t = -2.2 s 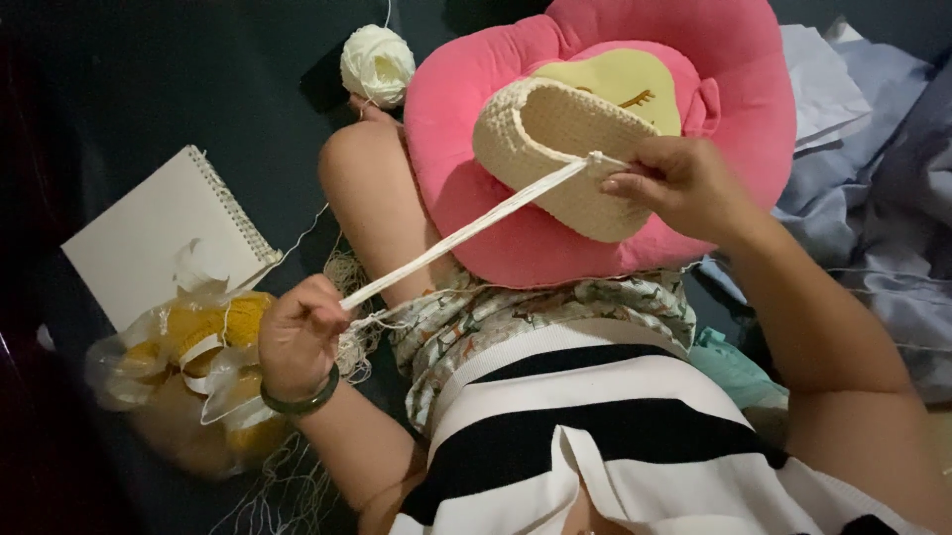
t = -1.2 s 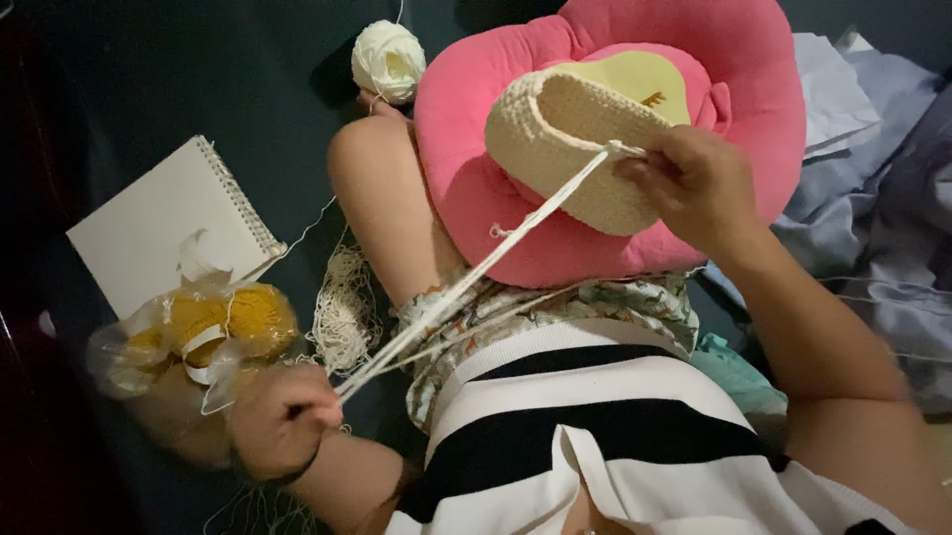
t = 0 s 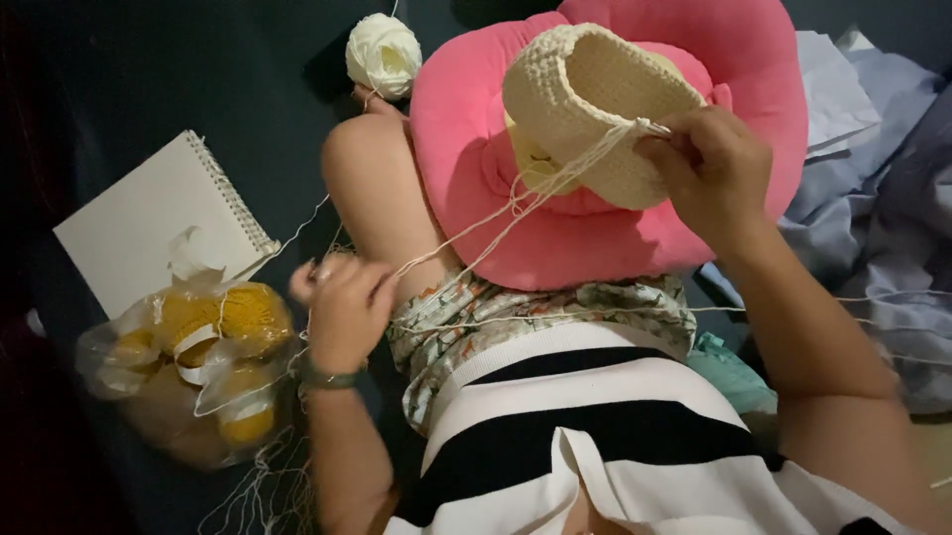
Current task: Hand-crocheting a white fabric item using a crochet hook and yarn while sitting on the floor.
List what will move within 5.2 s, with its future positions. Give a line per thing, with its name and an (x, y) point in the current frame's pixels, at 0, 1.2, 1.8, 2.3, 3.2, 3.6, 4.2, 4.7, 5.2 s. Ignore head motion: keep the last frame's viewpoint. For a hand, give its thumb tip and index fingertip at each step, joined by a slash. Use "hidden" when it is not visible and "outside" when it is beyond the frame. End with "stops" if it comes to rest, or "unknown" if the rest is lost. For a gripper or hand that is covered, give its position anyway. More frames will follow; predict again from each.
cream crocheted pouch: (599, 114) (600, 121) (602, 112) (594, 120) (607, 174) (589, 150) (593, 182) (584, 179) (584, 181)
crochet hook with pink handle: (662, 131) (652, 135) (671, 122) (639, 134) (627, 173) (639, 162) (654, 150) (660, 150) (668, 157)
white yarn strands: (476, 238) (521, 174) (464, 207) (469, 206) (449, 247) (448, 243) (551, 172) (522, 172) (486, 182)
left hand: (400, 277)/(392, 269) (459, 193)/(462, 200) (326, 264)/(332, 272) (389, 245)/(365, 214) (599, 187)/(611, 172) (593, 195)/(609, 170) (547, 162)/(552, 167) (480, 161)/(492, 185) (425, 169)/(435, 182)
right hand: (644, 139)/(655, 129) (633, 145)/(652, 134) (655, 138)/(675, 136) (630, 149)/(655, 136) (652, 160)/(660, 160) (663, 167)/(657, 199) (626, 178)/(624, 156) (624, 178)/(625, 163) (623, 181)/(633, 168)

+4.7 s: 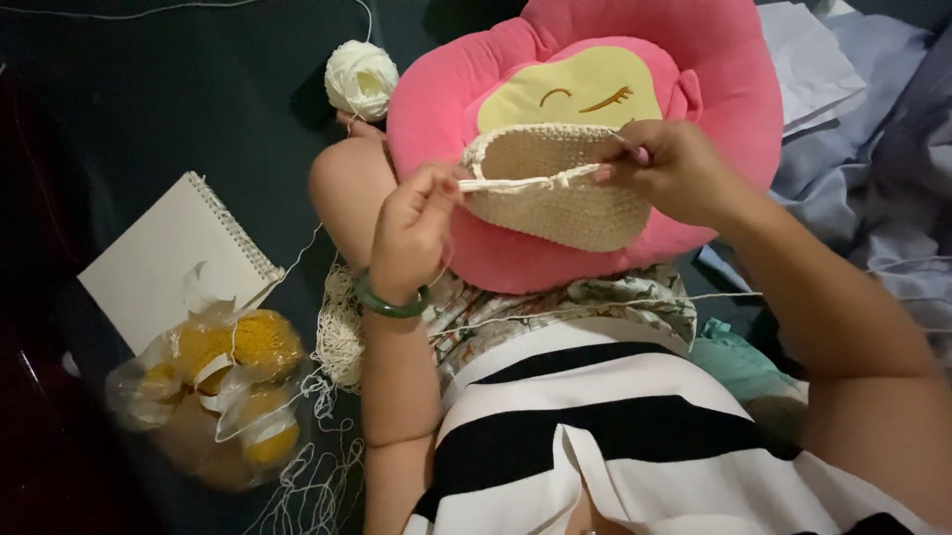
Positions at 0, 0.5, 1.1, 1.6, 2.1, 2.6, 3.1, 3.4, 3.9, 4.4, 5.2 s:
cream crocheted pouch: (561, 184) (559, 186) (553, 191) (552, 192) (552, 187) (553, 188) (537, 190) (544, 193) (560, 190) stops
crochet hook with pink handle: (632, 149) (639, 155) (640, 176) (636, 183) (637, 175) (635, 173) (584, 201) (535, 201) (542, 188) (549, 185) (562, 175)
white yarn strands: (491, 186) (460, 197) (473, 240) (471, 233) (400, 244) (366, 271) (349, 281) (326, 234) (437, 176) (468, 188) (445, 247)
left hand: (447, 180)/(462, 201) (398, 191)/(410, 203) (441, 279)/(425, 272) (435, 247)/(429, 242) (269, 284)/(270, 275) (184, 361)/(176, 338) (179, 403)/(145, 379) (177, 287)/(119, 253) (482, 195)/(461, 197) (512, 218)/(513, 222) (368, 274)/(372, 283)
right hand: (600, 180)/(599, 165) (598, 183)/(607, 169) (594, 195)/(602, 176) (594, 194)/(603, 181) (605, 181)/(603, 164) (603, 184)/(604, 171) (569, 221)/(551, 174) (533, 208)/(515, 192) (544, 200)/(544, 191) (532, 196)/(539, 186) (552, 183)/(546, 174)

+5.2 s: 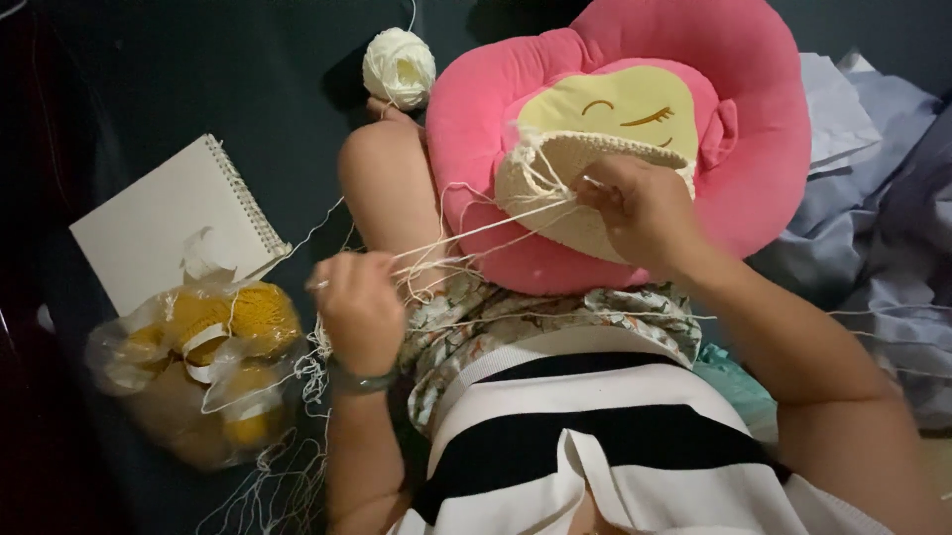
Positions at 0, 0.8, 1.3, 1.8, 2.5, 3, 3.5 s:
crochet hook with pink handle: (597, 183) (613, 175) (594, 186) (651, 213) (637, 205) (628, 207) (628, 206)
white yarn strands: (469, 241) (386, 290) (410, 279) (423, 279) stops
left hand: (390, 258)/(393, 267) (127, 437)/(123, 421) (259, 342)/(241, 329) (570, 236)/(588, 150) (590, 209)/(607, 184) (602, 202)/(612, 194) (600, 208)/(612, 191)
right hand: (585, 190)/(581, 180) (612, 195)/(595, 185) (581, 195)/(581, 193) (613, 209)/(608, 138) (661, 216)/(660, 200) (652, 224)/(648, 209) (641, 211)/(646, 201)

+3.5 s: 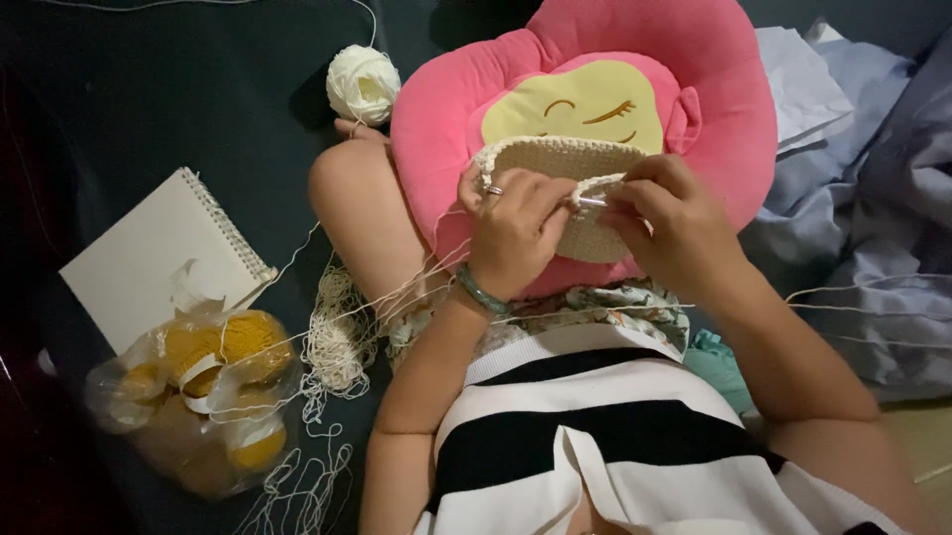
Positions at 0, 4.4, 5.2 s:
cream crocheted pouch: (573, 193) hidden (485, 166)
crochet hook with pink handle: (595, 202) hidden (509, 169)
white yarn strands: (409, 290) (493, 256) (497, 190)
left hand: (569, 206)/(577, 189) (302, 321)/(297, 305) (507, 203)/(461, 170)
right hand: (609, 206)/(612, 196) (597, 71)/(577, 49) (540, 192)/(506, 146)

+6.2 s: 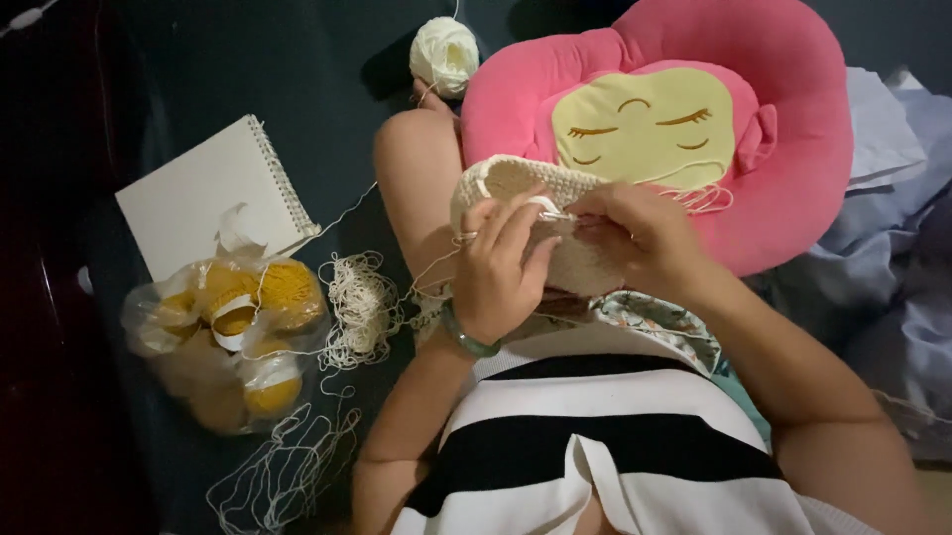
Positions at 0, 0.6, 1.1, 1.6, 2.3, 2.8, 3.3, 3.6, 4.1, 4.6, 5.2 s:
cream crocheted pouch: (550, 223) (540, 231) (541, 231) (549, 254) (555, 213) (585, 201) (597, 211) (588, 202) (616, 178) (587, 289) (586, 299)
crochet hook with pink handle: (568, 217) (574, 231) (562, 231) (555, 250) (590, 219) (606, 220) (627, 230) (615, 219) (615, 247) (623, 248) (626, 269)
white yarn strands: (544, 205) (558, 196) (548, 197) (552, 215) (565, 188) (571, 184) (589, 190) (590, 191) (579, 200) (597, 224) (605, 256)
left hand: (552, 231)/(548, 210) (548, 241)/(556, 185) (535, 257)/(542, 187) (542, 260)/(547, 203) (576, 222)/(560, 184) (571, 239)/(566, 176) (579, 232)/(594, 199) (584, 229)/(598, 198) (603, 242)/(602, 192) (579, 283)/(599, 223) (557, 310)/(595, 273)
right hand: (581, 222)/(575, 211) (590, 253)/(577, 208) (594, 251)/(574, 228) (627, 262)/(586, 247) (595, 231)/(593, 204) (627, 237)/(612, 223) (645, 243)/(631, 218) (627, 237)/(606, 198) (623, 252)/(621, 234) (655, 256)/(638, 247) (679, 276)/(652, 258)

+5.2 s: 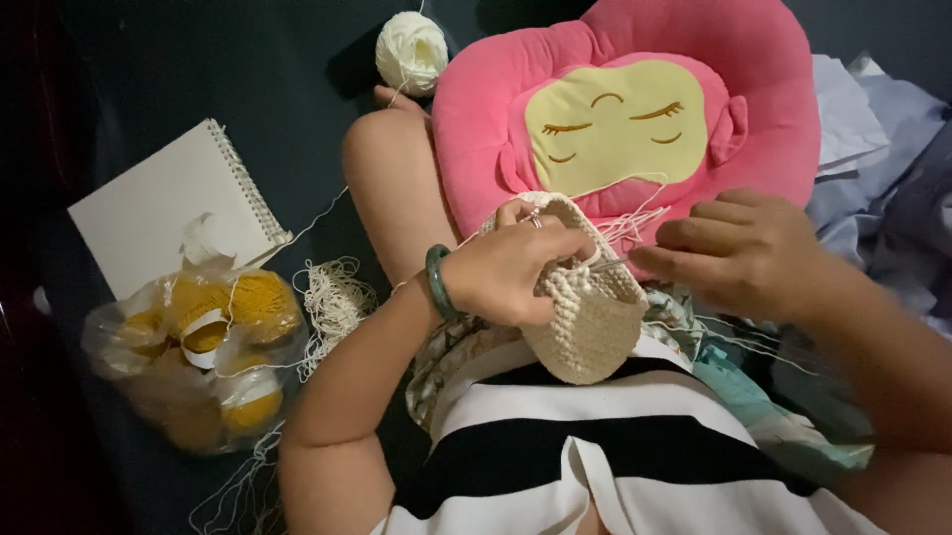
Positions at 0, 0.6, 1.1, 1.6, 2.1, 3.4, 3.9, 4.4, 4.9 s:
cream crocheted pouch: (574, 293) (591, 289) (595, 304) (595, 308) (596, 311) (598, 314) (598, 313) (597, 249) (592, 252)
crochet hook with pink handle: (613, 262) (604, 255) (606, 253) (603, 261) (605, 259) (607, 263) (610, 261) (627, 232) (606, 226)
white yarn strands: (592, 250) (594, 238) (597, 242) (599, 244) (602, 244) (604, 249) (604, 248) (598, 209) (593, 209)
left hand: (545, 305)/(582, 266) (559, 292)/(586, 259) (550, 304)/(583, 265) (552, 310)/(591, 278) (556, 315)/(599, 291) (556, 317)/(603, 280) (556, 316)/(601, 277) (583, 266)/(598, 226) (585, 268)/(601, 213)
right hand: (666, 267)/(639, 250) (639, 268)/(613, 235) (641, 255)/(627, 245) (646, 252)/(631, 248) (652, 252)/(635, 248) (652, 254)/(633, 248) (660, 255)/(638, 245) (654, 250)/(625, 216) (632, 252)/(611, 212)

